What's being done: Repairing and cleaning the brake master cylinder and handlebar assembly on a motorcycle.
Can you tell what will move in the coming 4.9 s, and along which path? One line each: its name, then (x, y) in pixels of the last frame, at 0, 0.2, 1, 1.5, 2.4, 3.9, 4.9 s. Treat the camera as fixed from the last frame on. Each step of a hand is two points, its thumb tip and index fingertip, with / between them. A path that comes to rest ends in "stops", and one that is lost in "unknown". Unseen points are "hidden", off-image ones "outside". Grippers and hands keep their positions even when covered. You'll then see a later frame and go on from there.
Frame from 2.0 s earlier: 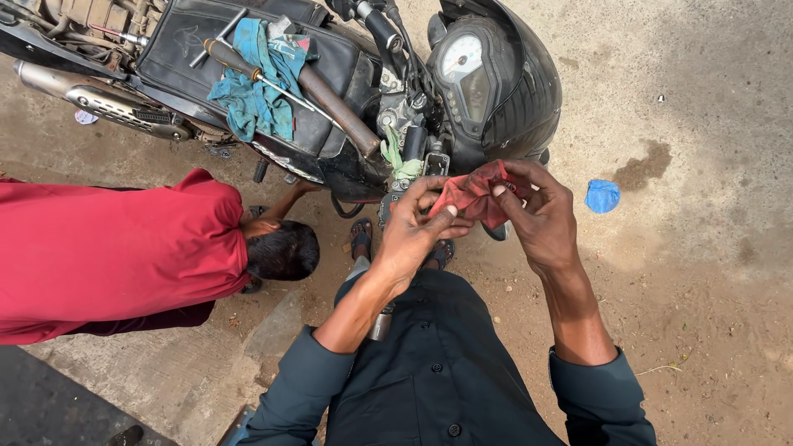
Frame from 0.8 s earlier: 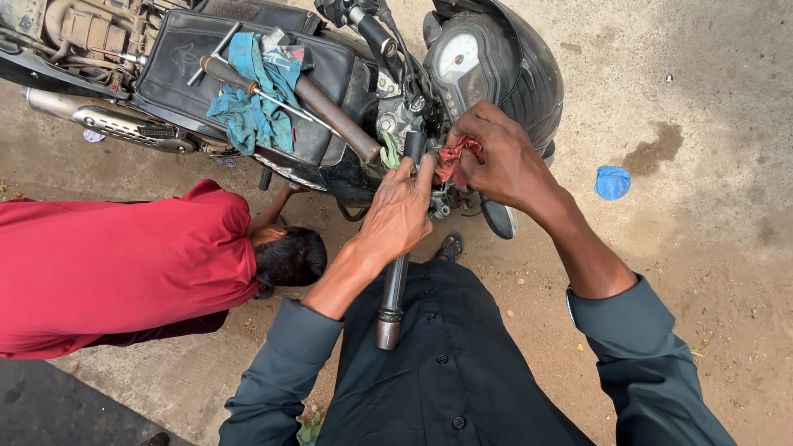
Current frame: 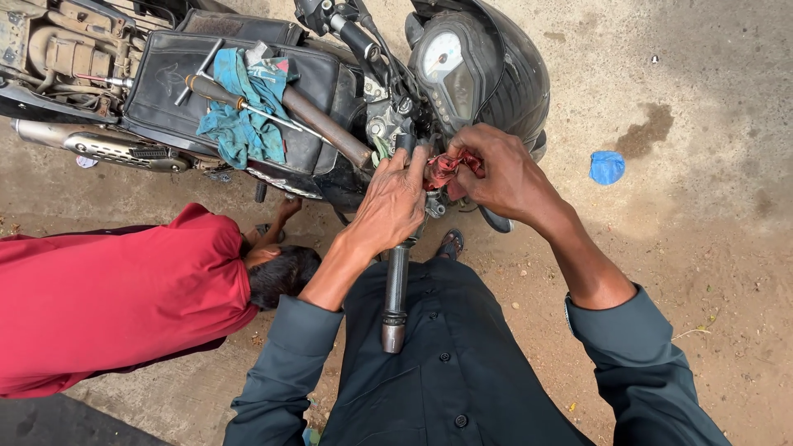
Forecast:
left hand: (416, 193)/(426, 149) (415, 194)/(426, 149) (400, 188)/(419, 135) (408, 189)/(426, 148) (403, 201)/(429, 146) (417, 164)/(409, 125) (416, 179)/(416, 113)

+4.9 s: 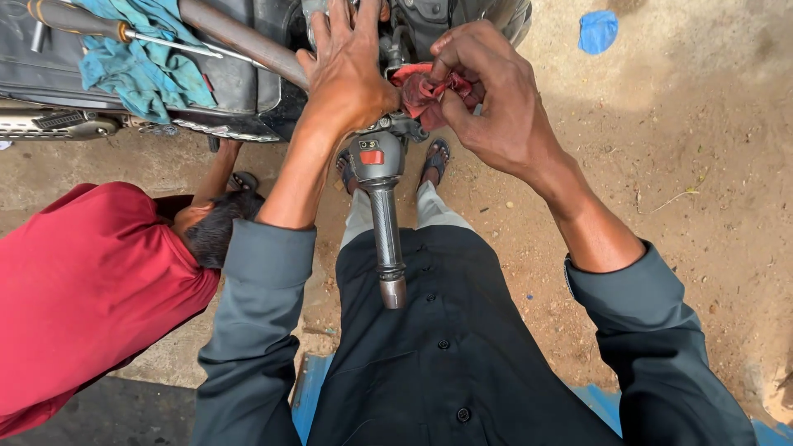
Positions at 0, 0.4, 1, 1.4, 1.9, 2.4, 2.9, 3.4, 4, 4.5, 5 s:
red rag: (432, 94) (429, 89) (434, 90) (425, 90) (424, 92) (432, 87) (430, 98) (432, 101) (439, 103) (445, 102) (454, 83)
left hand: (394, 102)/(380, 8) (393, 106)/(383, 34) (389, 96)/(375, 36) (389, 87)/(377, 25) (388, 93)/outside (357, 95)/(350, 63) (383, 139)/(397, 111) (383, 136)/(399, 106) (402, 107)/(394, 96) (411, 83)/(402, 80) (418, 76)/(415, 62)
right hand: (452, 89)/(445, 80) (448, 87)/(447, 80) (452, 86)/(448, 74) (445, 87)/(439, 82) (447, 92)/(440, 78) (455, 76)/(448, 60) (445, 90)/(437, 73) (450, 95)/(441, 79) (457, 102)/(452, 71) (435, 130)/(447, 68) (421, 95)/(444, 58)

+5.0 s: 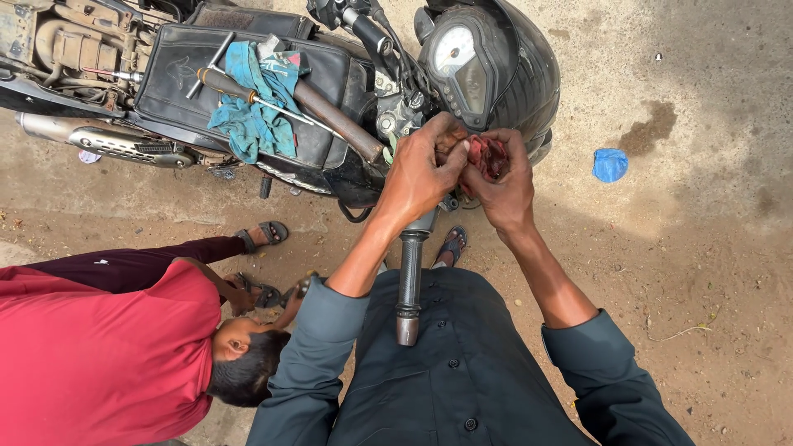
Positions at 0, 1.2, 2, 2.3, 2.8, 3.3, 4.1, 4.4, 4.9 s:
red rag: (487, 156) (511, 173) (469, 165) (456, 166) (460, 159) (458, 166) stops
left hand: (462, 145)/(460, 136) (498, 210)/(485, 169) (422, 183)/(440, 166) (402, 173)/(426, 158) (420, 179)/(436, 130) (420, 192)/(445, 124) (419, 172)/(447, 111) (413, 183)/(453, 120) (418, 181)/(457, 121)
right hand: (460, 162)/(481, 139) (528, 178)/(514, 142) (479, 175)/(479, 145) (468, 176)/(463, 153) (467, 178)/(463, 144) (460, 178)/(463, 143) (458, 197)/(461, 155) (448, 193)/(462, 152) (449, 192)/(474, 150)

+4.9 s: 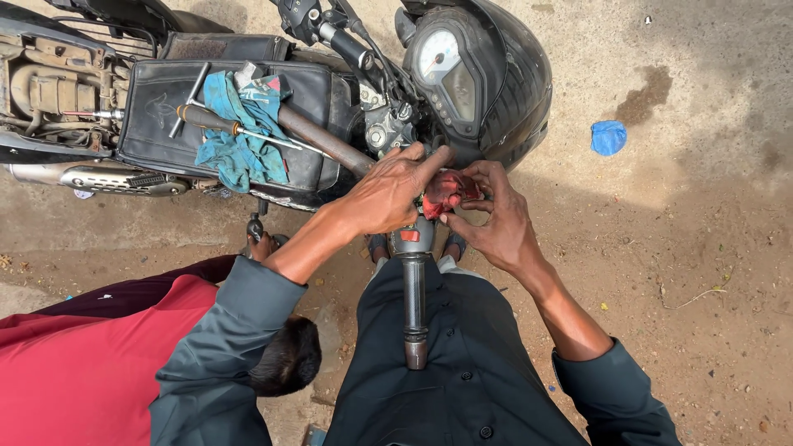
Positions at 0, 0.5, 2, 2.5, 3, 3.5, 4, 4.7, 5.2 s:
red rag: (449, 192) (443, 192) (574, 196) hidden hidden hidden hidden hidden hidden
teal cloth: (243, 134) (243, 134) (243, 134) (243, 134) (258, 123) (231, 137) (245, 125) (368, 131) (510, 205)
screwdriver with black and orange handle: (235, 129) (235, 129) (235, 129) (235, 129) (268, 143) (244, 135) (254, 123) (224, 113) (198, 116)
left hand: (412, 207)/(445, 144) (413, 197)/(445, 136) (378, 218)/(363, 198) (226, 167)/(193, 156) (273, 174)/(260, 153) (230, 133)/(228, 132) (254, 164)/(254, 145) (230, 147)/(201, 133) (245, 148)/(189, 133)
right hand: (444, 217)/(465, 173) (431, 214)/(454, 169) (601, 202)/(599, 193) unknown

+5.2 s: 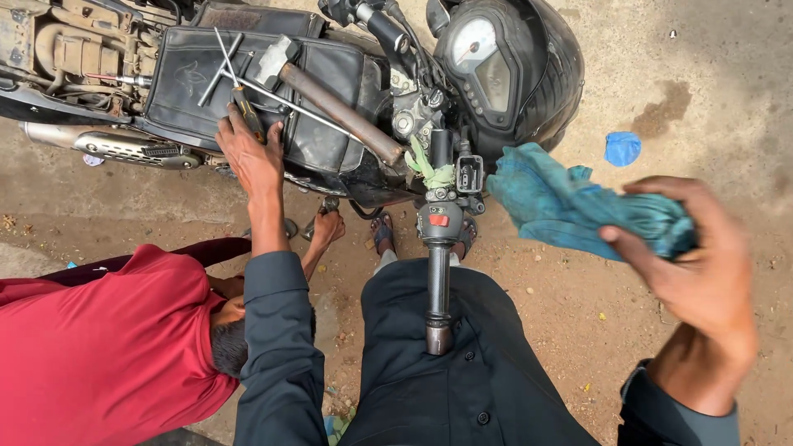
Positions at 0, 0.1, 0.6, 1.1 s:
teal cloth: (582, 208) (529, 198) (504, 188) (482, 202)
left hand: (281, 125)/(226, 105) (282, 124)/(227, 105) (259, 106)/(213, 101) (434, 223)/(398, 187)
right hand: (599, 231)/(625, 197) (527, 232)/(537, 199) (527, 218)/(513, 199) (480, 202)/(483, 173)

